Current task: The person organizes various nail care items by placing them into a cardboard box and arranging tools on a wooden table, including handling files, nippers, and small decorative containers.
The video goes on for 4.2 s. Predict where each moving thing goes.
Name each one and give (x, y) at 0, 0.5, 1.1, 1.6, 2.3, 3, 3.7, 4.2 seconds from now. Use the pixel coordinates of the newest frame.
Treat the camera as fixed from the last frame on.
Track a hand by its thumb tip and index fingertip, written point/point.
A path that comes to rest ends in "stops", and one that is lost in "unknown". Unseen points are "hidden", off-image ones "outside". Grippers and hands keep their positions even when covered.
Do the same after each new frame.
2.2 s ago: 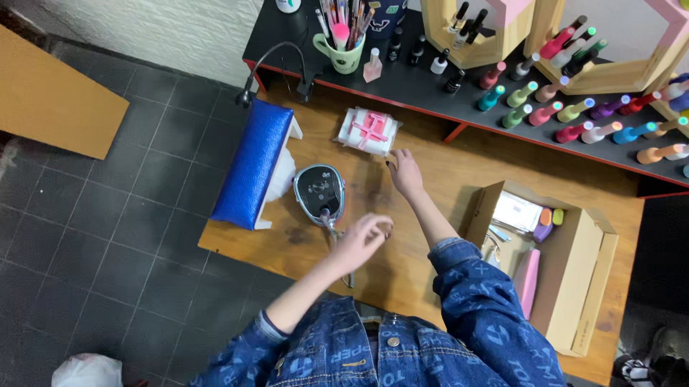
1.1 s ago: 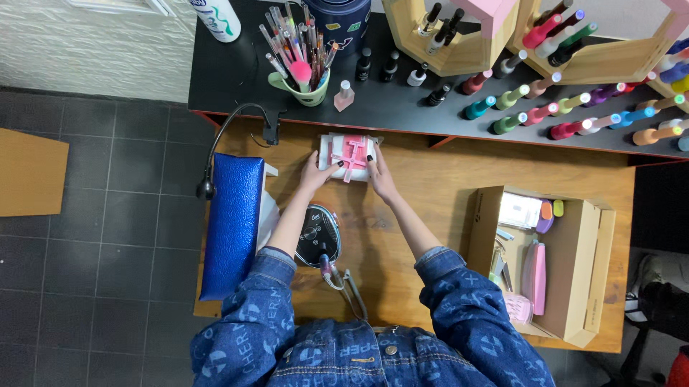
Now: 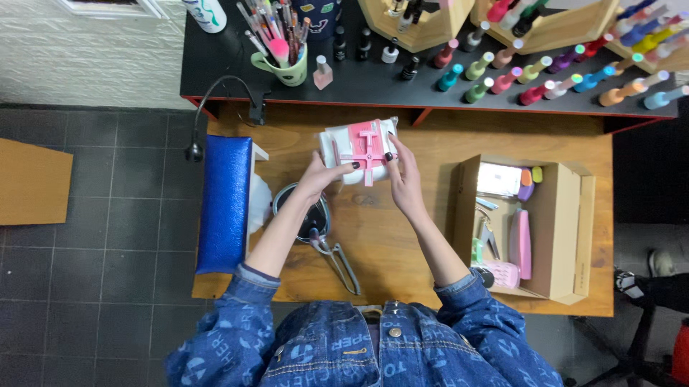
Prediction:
pink plastic nail clips: (368, 154) (420, 195) (583, 222) (549, 217) (530, 215) (523, 209) stops
white wipes pack with pink label: (360, 148) (429, 199) (577, 248) (561, 253) (556, 257) (592, 254) (606, 254) (597, 258)
left hand: (359, 170)/(326, 150) (434, 223)/(389, 190) (590, 268)/(534, 240) (575, 272)/(520, 249) (570, 275)/(514, 252) (592, 280)/(545, 240) (595, 264)/(571, 234) (600, 269)/(572, 234)
right hand: (389, 155)/(391, 134) (467, 216)/(463, 207) (676, 248)/(675, 243) (625, 238)/(624, 238) (612, 238)/(614, 235) (620, 268)/(627, 245) (639, 262)/(633, 246) (657, 279)/(649, 250)

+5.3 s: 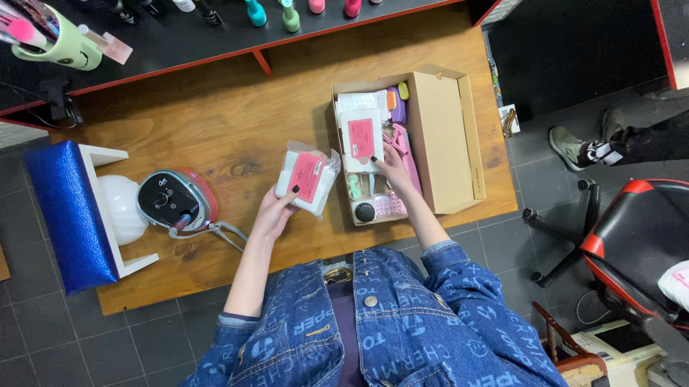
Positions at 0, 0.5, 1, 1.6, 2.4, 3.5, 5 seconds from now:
white wipes pack with pink label: (307, 177) (341, 160) (395, 157) (377, 170) (327, 187) stops
black and red nail drill machine: (174, 201) (174, 201) (174, 201) (174, 201) (174, 201) (174, 201) (179, 145)
left hand: (299, 189)/(293, 178) (329, 172)/(319, 157) (324, 181)/(320, 166) (279, 212)/(274, 203) (189, 297)/(182, 292) (132, 272)/(122, 261) (159, 175)/(139, 158)
right hand: (367, 158)/(378, 140) (384, 161)/(381, 140) (403, 159)/(411, 144) (386, 170)/(391, 152) (238, 242)/(227, 236) (154, 215)/(163, 202) (184, 158)/(189, 142)

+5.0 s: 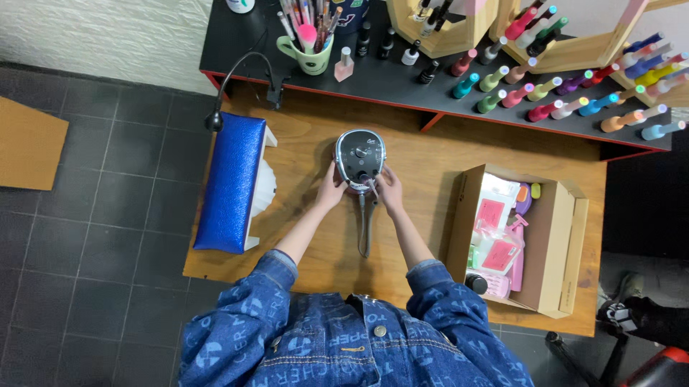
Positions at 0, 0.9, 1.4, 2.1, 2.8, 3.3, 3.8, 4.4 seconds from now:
shiny blue arm rest: (230, 183) (238, 178) (245, 179) (297, 177) (304, 166) (297, 167) (290, 166) (282, 164)
white dome nail lamp: (264, 187) (264, 187) (264, 187) (264, 187) (264, 187) (241, 185) (253, 183) (271, 182)
left hand: (351, 180)/(336, 157) (223, 229)/(184, 198) (240, 236)/(199, 199) (291, 235)/(260, 194) (301, 220)/(277, 187) (243, 223)/(215, 190) (242, 216)/(227, 182) (249, 208)/(255, 188)
right hand: (374, 173)/(382, 160) (229, 214)/(250, 185) (229, 213)/(253, 182) (287, 209)/(309, 183) (300, 202)/(316, 177) (273, 226)/(276, 197) (268, 223)/(273, 196) (264, 220)/(267, 195)

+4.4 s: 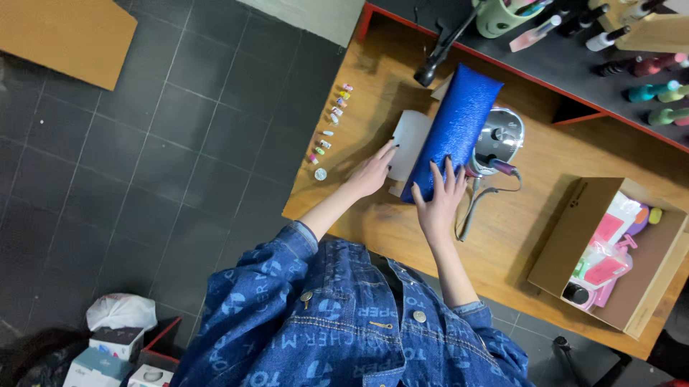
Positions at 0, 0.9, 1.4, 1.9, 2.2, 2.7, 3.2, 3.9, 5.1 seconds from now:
small clear glass jar: (320, 174) (321, 177) (308, 195) (302, 203) (297, 205) (294, 179) (297, 178) (284, 183) (307, 166)
pink nail tip on small stand: (313, 158) (313, 158) (313, 158) (313, 158) (317, 158) (303, 187) (294, 189) (282, 192) hidden
pair of decorated nail tips on stands: (322, 147) (322, 147) (322, 147) (322, 147) (322, 147) (322, 147) (322, 147) (320, 149) (304, 174)
left hand: (386, 168)/(398, 149) (291, 193)/(300, 194) (304, 181)/(316, 182) (301, 190)/(311, 192) (295, 194)/(304, 195) (285, 168)/(296, 169) (289, 165)/(302, 170) (271, 172)/(283, 169) (303, 156)/(312, 158)
right hand: (414, 186)/(431, 163) (319, 185)/(316, 172) (304, 204)/(301, 189) (312, 181)/(313, 163) (318, 171)/(314, 158) (304, 198)/(300, 183) (295, 206)/(288, 191) (319, 159)/(313, 151) (300, 192)/(293, 183)

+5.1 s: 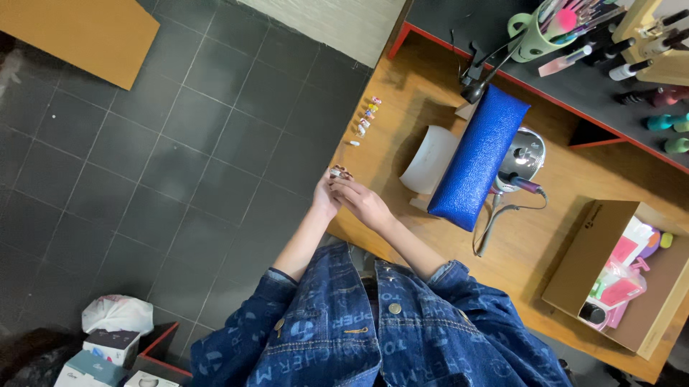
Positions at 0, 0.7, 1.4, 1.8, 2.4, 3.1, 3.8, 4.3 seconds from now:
small clear glass jar: (336, 173) (315, 184) (314, 189) (345, 196) (422, 238) (501, 317) (541, 302) (559, 283)
pair of decorated nail tips on stands: (340, 181) (319, 196) (320, 203) (348, 210) (413, 250) (495, 325) (534, 313) (551, 294)
white nail tip on small stand: (353, 143) (358, 145) (358, 149) (384, 158) (472, 246) (579, 364) (627, 357) (668, 345)
left hand: (333, 163)/(342, 166) (307, 176)/(317, 178) (308, 182)/(318, 183) (342, 186)/(350, 189) (425, 231)/(428, 235) (510, 308)/(515, 317) (547, 297)/(551, 303) (562, 278)/(566, 282)
right hand: (337, 197)/(331, 188) (365, 151)/(365, 145) (359, 151)/(359, 149) (384, 165)/(388, 159) (472, 252)/(477, 248) (577, 367)/(583, 363) (621, 361)/(632, 360) (656, 339)/(666, 335)

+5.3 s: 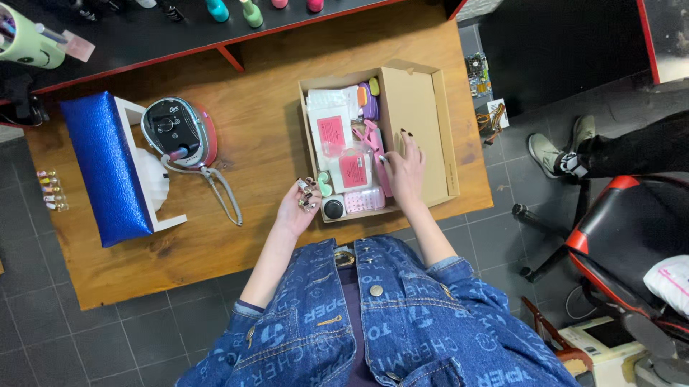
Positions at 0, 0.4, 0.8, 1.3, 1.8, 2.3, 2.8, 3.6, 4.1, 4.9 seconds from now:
small clear glass jar: (305, 187) (309, 176) (327, 164) (328, 169) (327, 177) (320, 179) (320, 184) (335, 183) (339, 188) (369, 178)
pair of decorated nail tips on stands: (308, 202) (311, 192) (328, 180) (329, 184) hidden hidden hidden hidden hidden hidden
left hand: (304, 178)/(310, 179) (309, 171)/(314, 172) (327, 157)/(330, 161) (328, 159)/(339, 163) (328, 167)/(338, 170) (320, 173)/(327, 173) (320, 174)/(326, 178) (329, 169)/(341, 173) (336, 176)/(350, 183) (333, 179)/(344, 180)
right hand: (384, 161)/(387, 158) (382, 162)/(386, 158) (361, 175)/(360, 167) (336, 193)/(329, 177) (337, 193)/(335, 184) (371, 176)/(371, 170) (383, 176)/(385, 172) (336, 193)/(331, 174) (339, 203)/(332, 176) (365, 191)/(364, 166)

